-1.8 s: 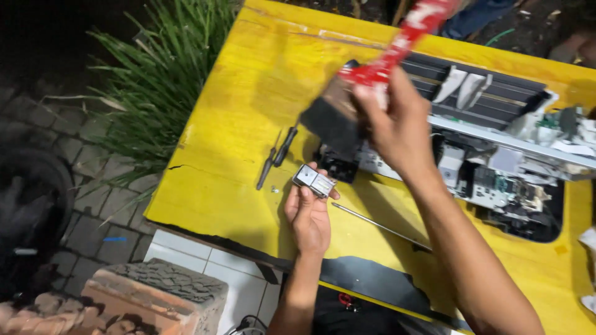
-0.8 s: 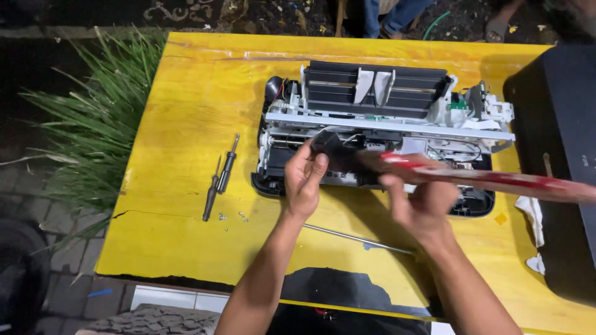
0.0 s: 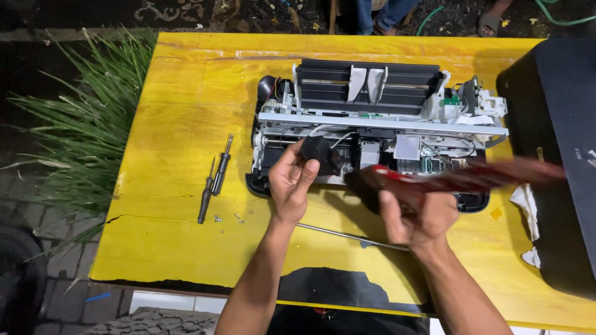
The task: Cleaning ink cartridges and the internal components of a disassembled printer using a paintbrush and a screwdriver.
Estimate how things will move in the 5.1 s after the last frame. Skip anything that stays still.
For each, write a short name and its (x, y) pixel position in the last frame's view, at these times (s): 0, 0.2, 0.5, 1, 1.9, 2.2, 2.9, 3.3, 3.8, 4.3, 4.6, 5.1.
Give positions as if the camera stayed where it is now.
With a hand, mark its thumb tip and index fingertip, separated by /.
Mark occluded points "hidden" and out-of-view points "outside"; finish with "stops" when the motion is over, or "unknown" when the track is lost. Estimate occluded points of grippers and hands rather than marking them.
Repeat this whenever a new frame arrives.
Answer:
red-handled paintbrush: (428, 183) (425, 195) (442, 189) (431, 171) (450, 169) (419, 160) (435, 183) (439, 198) (428, 214) (433, 215) (460, 192) (452, 192)
black ink cartridge: (320, 154) (322, 155) (317, 153) (326, 162) (321, 160) (322, 158) (321, 163) (317, 169) (318, 169) (323, 175) (318, 177) (334, 165)
left hand: (314, 163)/(316, 143) (320, 167)/(321, 145) (307, 159)/(316, 134) (323, 166)/(320, 131) (307, 165)/(316, 132) (313, 164)/(317, 129) (329, 175)/(316, 142) (294, 151)/(321, 157) (294, 152)/(335, 154) (305, 154)/(345, 164) (311, 164)/(321, 166) (349, 191)/(339, 147)
right hand: (389, 194)/(405, 194) (377, 199)/(387, 190) (391, 192)/(403, 192) (384, 180)/(401, 178) (408, 180)/(419, 174) (387, 185)/(398, 178) (393, 190)/(406, 203) (388, 183)/(411, 171) (376, 188)/(381, 195) (380, 206)/(386, 207) (415, 176)/(432, 177) (407, 180)/(423, 174)

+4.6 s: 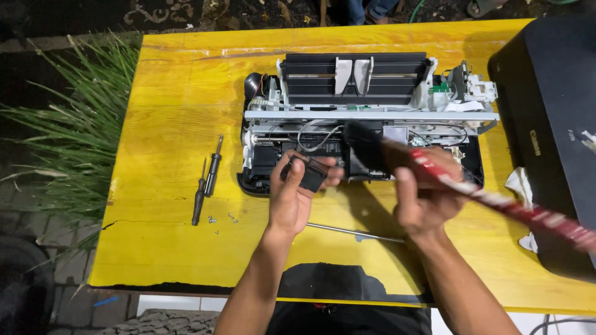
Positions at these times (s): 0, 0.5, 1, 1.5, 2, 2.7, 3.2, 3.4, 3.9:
red-handled paintbrush: (447, 181) (438, 182) (453, 179) (454, 165) (432, 180) (448, 164) (450, 166) (457, 179) (448, 180)
black ink cartridge: (305, 173) (321, 160) (317, 158) (315, 161) (306, 176) (323, 167) stops
left hand: (297, 161)/(309, 162) (338, 185)/(326, 141) (328, 182)/(319, 143) (332, 182)/(322, 152) (340, 186)/(325, 158) (334, 183)/(334, 170) (331, 184)/(316, 162) (330, 179)/(316, 160) (326, 180)/(310, 161)
right hand: (402, 167)/(419, 167) (394, 172)/(410, 165) (404, 171)/(411, 178) (400, 162)/(406, 176) (378, 171)/(388, 170) (405, 156)/(406, 164) (403, 155)/(410, 163) (410, 168)/(421, 162) (400, 161)/(412, 159)

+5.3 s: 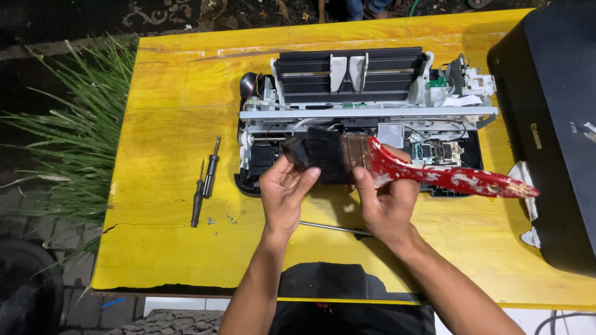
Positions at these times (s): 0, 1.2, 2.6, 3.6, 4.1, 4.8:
red-handled paintbrush: (396, 168) (412, 180) (424, 174) (406, 177) (407, 180) (402, 200)
black ink cartridge: (298, 152) (307, 153) (295, 164) (306, 151) (302, 148) (315, 160)
left hand: (318, 171)/(308, 146) (312, 170)/(313, 150) (296, 173)/(302, 147) (311, 171)/(303, 153) (309, 167)/(304, 147) (317, 172)/(298, 155)
right hand: (361, 169)/(368, 167) (371, 168)/(379, 178) (377, 180)/(384, 186) (363, 177)/(371, 184) (363, 184)/(371, 180) (355, 186)/(365, 183)

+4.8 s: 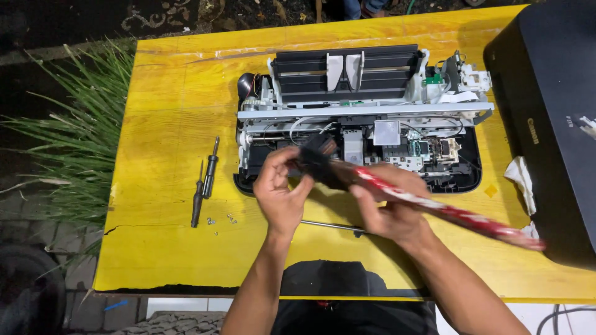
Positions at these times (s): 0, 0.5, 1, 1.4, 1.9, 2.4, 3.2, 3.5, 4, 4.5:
red-handled paintbrush: (400, 195) (415, 204) (423, 182) (441, 198) (481, 208) (412, 180) (422, 191) (405, 181) (414, 171) (433, 196)
black ink cartridge: (314, 157) (318, 158) (323, 156) (287, 150) (321, 166) (313, 168) (329, 179) (333, 185) (333, 188) (316, 184)
left hand: (315, 169)/(296, 153) (315, 169)/(304, 157) (325, 173)/(310, 161) (293, 164)/(269, 150) (320, 180)/(304, 162) (314, 180)/(298, 163) (337, 194)/(328, 175) (340, 196)/(330, 180) (339, 198)/(329, 184) (320, 192)/(310, 178)
right hand: (353, 183)/(363, 179) (366, 194)/(371, 190) (374, 165)/(388, 160) (401, 190)/(410, 190) (448, 208)/(456, 219) (403, 197)/(391, 179) (406, 195)/(406, 190) (385, 179)/(384, 174) (395, 173)/(391, 160) (412, 202)/(404, 192)

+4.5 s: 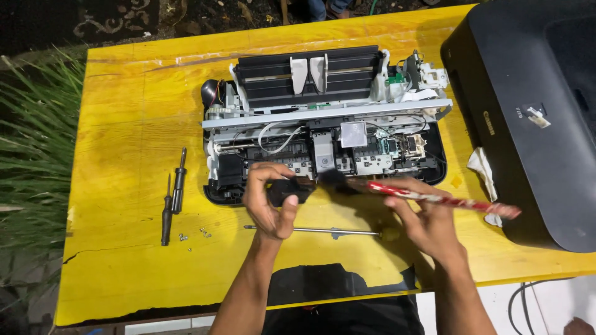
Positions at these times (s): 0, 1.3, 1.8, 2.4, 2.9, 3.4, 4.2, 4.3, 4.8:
red-handled paintbrush: (405, 194) (318, 223) (316, 239) stops
black ink cartridge: (291, 191) (206, 177) (228, 182) (342, 188) (360, 177) (361, 184) (359, 192) (361, 192) (370, 176)
left hand: (294, 198)/(284, 184) (200, 183)/(197, 165) (226, 184)/(218, 165) (342, 206)/(335, 192) (355, 201)/(351, 186) (370, 216)/(339, 171) (370, 216)/(339, 179) (361, 201)/(342, 180) (333, 214)/(330, 157)
right hand: (386, 200)/(378, 191) (336, 224)/(316, 212) (317, 243)/(310, 237) (364, 211)/(367, 192) (346, 218)/(372, 179) (380, 195)/(352, 192) (358, 226)/(395, 185) (344, 221)/(376, 177) (368, 189)/(387, 173)

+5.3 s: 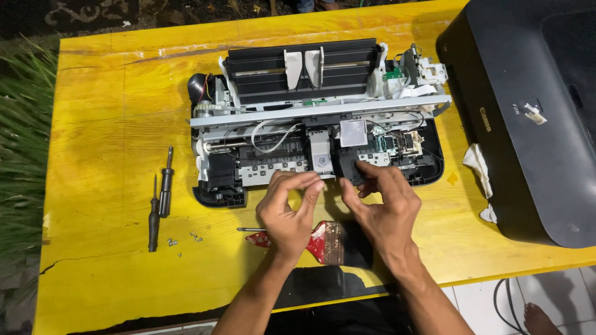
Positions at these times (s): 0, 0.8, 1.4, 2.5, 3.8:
gray cartridge latch cover: (353, 133) (353, 133) (353, 133) (353, 133) (344, 149)
left hand: (319, 182)/(314, 174) (274, 175)/(289, 152) (308, 178)/(315, 180) (327, 177)/(324, 164) (336, 183)/(339, 176)
right hand: (348, 179)/(362, 164) (339, 171)/(351, 157) (337, 169)/(349, 157) (353, 156)/(365, 105) (353, 185)/(340, 176)

